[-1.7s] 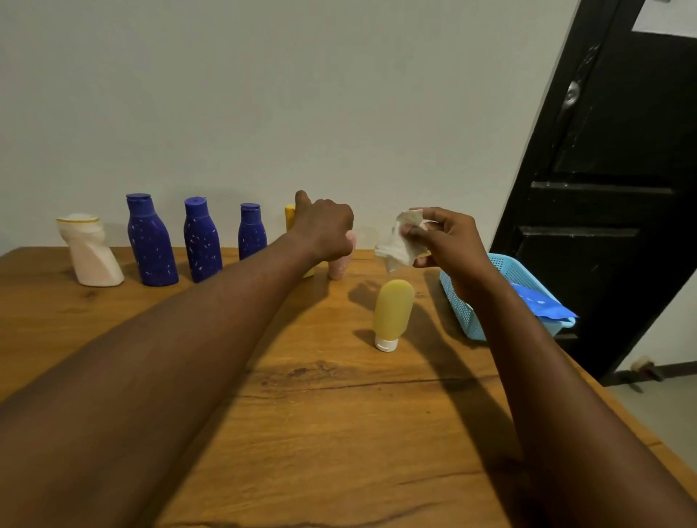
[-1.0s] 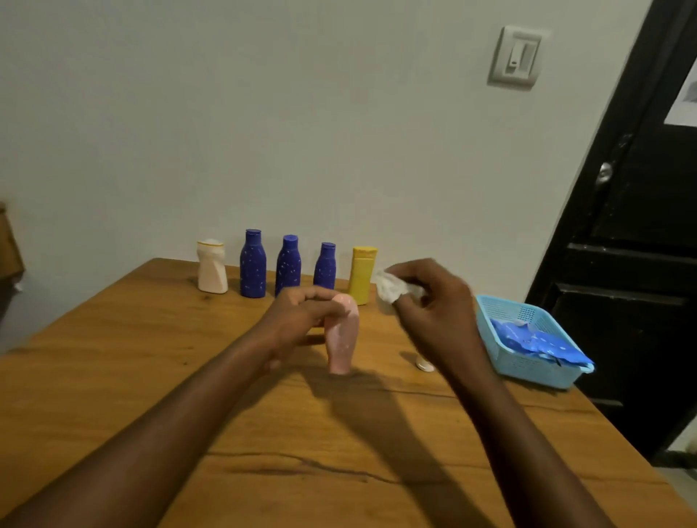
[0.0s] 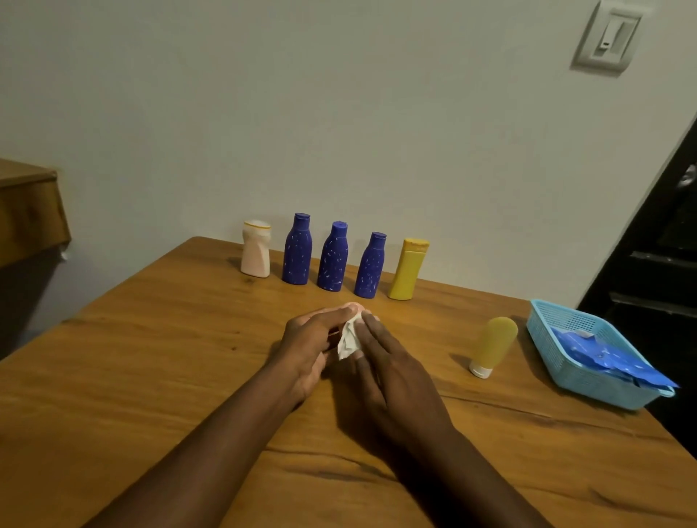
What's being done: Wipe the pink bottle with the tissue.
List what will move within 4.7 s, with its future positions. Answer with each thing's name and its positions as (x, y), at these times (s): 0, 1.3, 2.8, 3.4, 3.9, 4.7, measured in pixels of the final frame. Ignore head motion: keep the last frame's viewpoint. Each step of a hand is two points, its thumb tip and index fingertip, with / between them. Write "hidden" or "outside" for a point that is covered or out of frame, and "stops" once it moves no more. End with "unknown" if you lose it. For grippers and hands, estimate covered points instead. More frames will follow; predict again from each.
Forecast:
pink bottle: (348, 327) hidden (364, 331) (378, 349) (362, 338) (368, 346)
white tissue: (350, 336) (361, 325) (359, 354) (403, 331) (368, 356) (388, 352)
left hand: (355, 309)/(355, 308) (368, 332)/(398, 334) (359, 320)/(373, 335) (372, 330)/(387, 335) (345, 320)/(355, 317) (361, 317)/(366, 311)
right hand: (351, 352)/(354, 312) (350, 342)/(370, 299) (369, 362)/(355, 337) (411, 334)/(405, 317) (380, 355)/(366, 336) (399, 339)/(394, 326)

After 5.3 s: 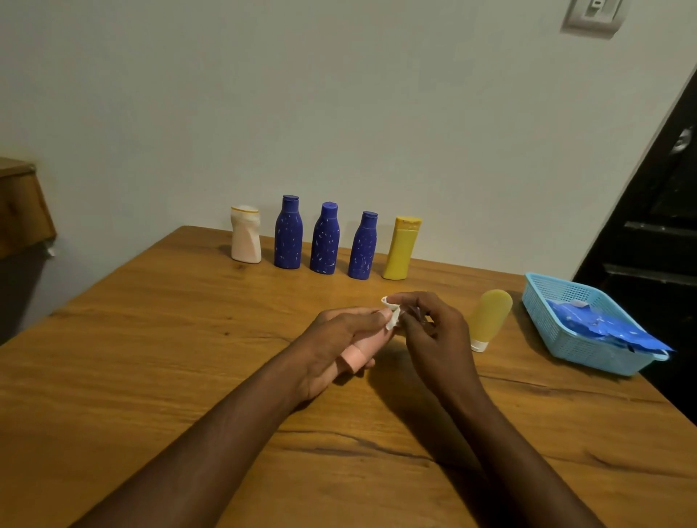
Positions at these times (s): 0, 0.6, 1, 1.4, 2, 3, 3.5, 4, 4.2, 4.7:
pink bottle: (368, 339) (363, 337) (373, 338) (356, 330) (369, 321) (362, 313) (385, 340) (365, 323) (367, 321) (369, 333)
white tissue: (392, 315) (369, 310) (388, 305) (364, 321) (384, 311) (365, 346) (410, 306) (362, 334) (365, 335) (386, 316)
left hand: (389, 314)/(384, 315) (370, 307)/(391, 313) (384, 313)/(381, 310) (366, 312)/(360, 312) (358, 300)/(372, 290) (354, 296)/(366, 286) (388, 314)/(396, 303) (374, 303)/(373, 286) (375, 301)/(375, 286) (384, 299)/(392, 291)
right hand: (405, 313)/(388, 299) (380, 329)/(367, 305) (397, 322)/(384, 296) (371, 341)/(357, 320) (391, 322)/(383, 303) (365, 349)/(347, 336) (414, 310)/(405, 292) (367, 334)/(359, 330) (370, 328)/(363, 320) (393, 309)/(388, 301)

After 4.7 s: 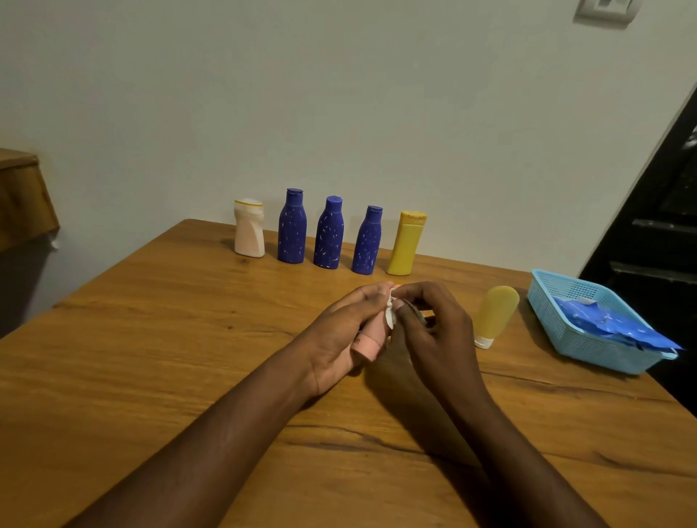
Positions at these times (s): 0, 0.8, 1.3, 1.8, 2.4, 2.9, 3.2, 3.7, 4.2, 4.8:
pink bottle: (375, 328) (377, 320) (362, 310) (381, 330) (389, 330) (360, 306) (359, 307) (347, 301) (353, 300) (357, 299)
white tissue: (392, 311) (401, 331) (376, 328) (414, 306) (412, 311) (386, 340) (383, 331) (374, 345) (374, 339) (395, 319)
left hand: (390, 294)/(398, 286) (381, 292)/(392, 285) (363, 283)/(362, 282) (392, 302)/(389, 287) (396, 312)/(391, 288) (358, 285)/(342, 272) (359, 286)/(339, 282) (342, 278)/(324, 282) (345, 279)/(329, 282) (354, 278)/(332, 274)
right hand: (399, 304)/(394, 296) (408, 304)/(400, 291) (376, 319)/(369, 312) (415, 303)/(402, 287) (416, 303)/(402, 288) (388, 319)/(378, 311) (382, 323)/(370, 313) (377, 325)/(373, 310) (376, 330)/(372, 320) (391, 317)/(385, 300)

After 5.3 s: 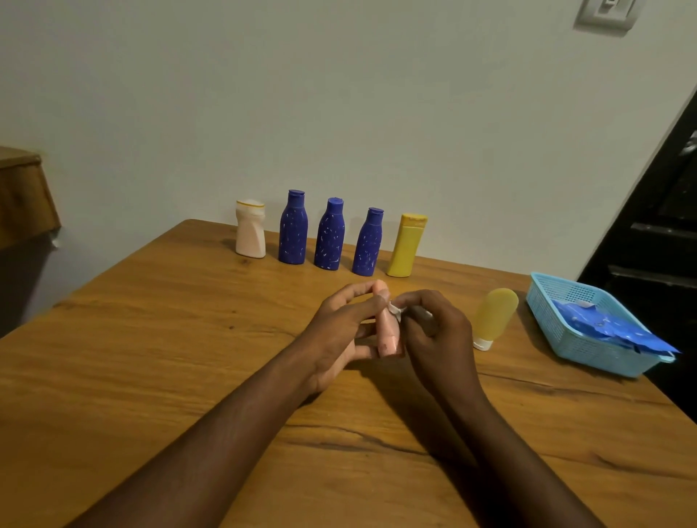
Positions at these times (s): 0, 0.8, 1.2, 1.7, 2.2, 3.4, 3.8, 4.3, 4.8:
pink bottle: (386, 320) (388, 339) (375, 331) (381, 330) (373, 321) (393, 326) (376, 310) (390, 321) (388, 304)
white tissue: (396, 314) (399, 293) (394, 299) (417, 311) (405, 318) (433, 308) (398, 323) (430, 304) (389, 321)
left hand: (388, 298)/(382, 284) (410, 327)/(393, 287) (394, 312)/(379, 290) (403, 324)/(386, 296) (397, 325)/(374, 296) (415, 341)/(396, 286) (396, 330)/(376, 276) (406, 340)/(392, 279) (389, 332)/(383, 278)
right hand: (403, 316)/(393, 304) (411, 310)/(400, 295) (406, 317)/(391, 302) (408, 309)/(402, 291) (396, 319)/(385, 301) (426, 303)/(420, 294) (391, 324)/(383, 312) (423, 303)/(420, 288) (386, 330)/(375, 307)

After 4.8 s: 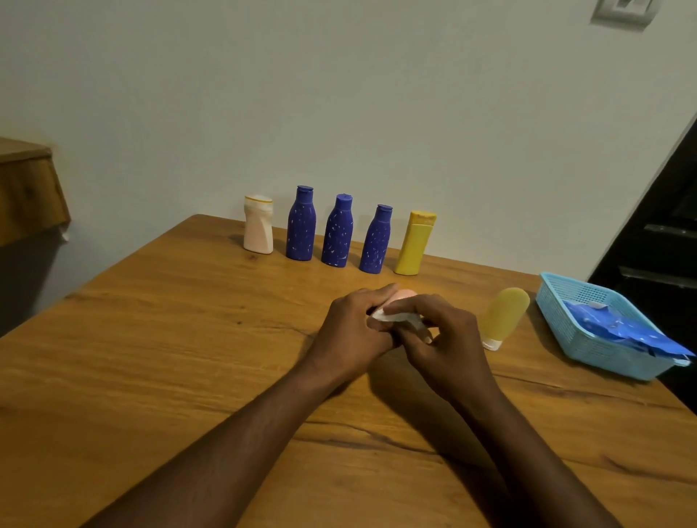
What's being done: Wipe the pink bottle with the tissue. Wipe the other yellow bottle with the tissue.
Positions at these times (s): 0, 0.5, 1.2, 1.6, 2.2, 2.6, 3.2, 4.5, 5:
pink bottle: (397, 302) (397, 311) (421, 306) (456, 302) (452, 304) stops
white tissue: (399, 319) (437, 302) (471, 384) (480, 387) (478, 369) (483, 368) (500, 279) (499, 211) (419, 278)
tall yellow bottle with yellow cap: (415, 243) (415, 243) (415, 243) (415, 243) (415, 243) (415, 243) (415, 243) (415, 234) (369, 317)
left hand: (397, 329)/(393, 275) (414, 329)/(397, 271) (446, 315)/(414, 271) (479, 308)/(449, 272) (474, 317)/(445, 278) (483, 325)/(445, 275) (428, 250)/(419, 227) (429, 211)/(425, 196) (376, 261)/(384, 261)
right hand: (395, 327)/(384, 304) (434, 303)/(429, 287) (468, 348)/(451, 328) (494, 373)/(490, 335) (486, 368)/(499, 327) (489, 366)/(507, 323) (505, 276)/(520, 245) (507, 192)/(513, 169) (403, 277)/(401, 261)

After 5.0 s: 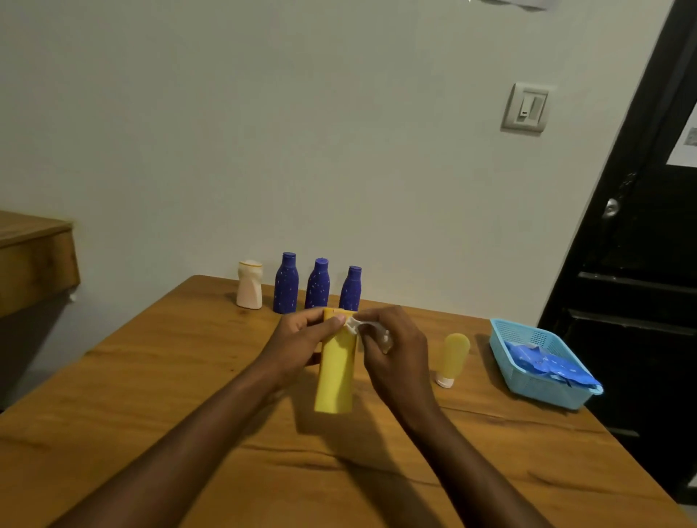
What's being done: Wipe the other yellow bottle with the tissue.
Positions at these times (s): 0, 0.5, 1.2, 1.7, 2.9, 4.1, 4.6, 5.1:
white tissue: (368, 330) (305, 383) (315, 348) (303, 370) (311, 347) (333, 324) (326, 349) (316, 352)
tall yellow bottle with yellow cap: (337, 361) (311, 364) (312, 370) (319, 364) (315, 367) (330, 373) stops
left hand: (339, 317)/(347, 317) (312, 322)/(311, 319) (308, 324)/(319, 325) (308, 324)/(332, 339) (322, 329)/(335, 341) (319, 329)/(334, 330) (320, 330)/(331, 323) (317, 338)/(332, 321)
right hand: (357, 329)/(355, 318) (306, 398)/(300, 375) (316, 359)/(309, 343) (307, 402)/(299, 367) (321, 365)/(315, 345) (338, 341)/(333, 324) (333, 379)/(324, 352) (321, 373)/(314, 363)

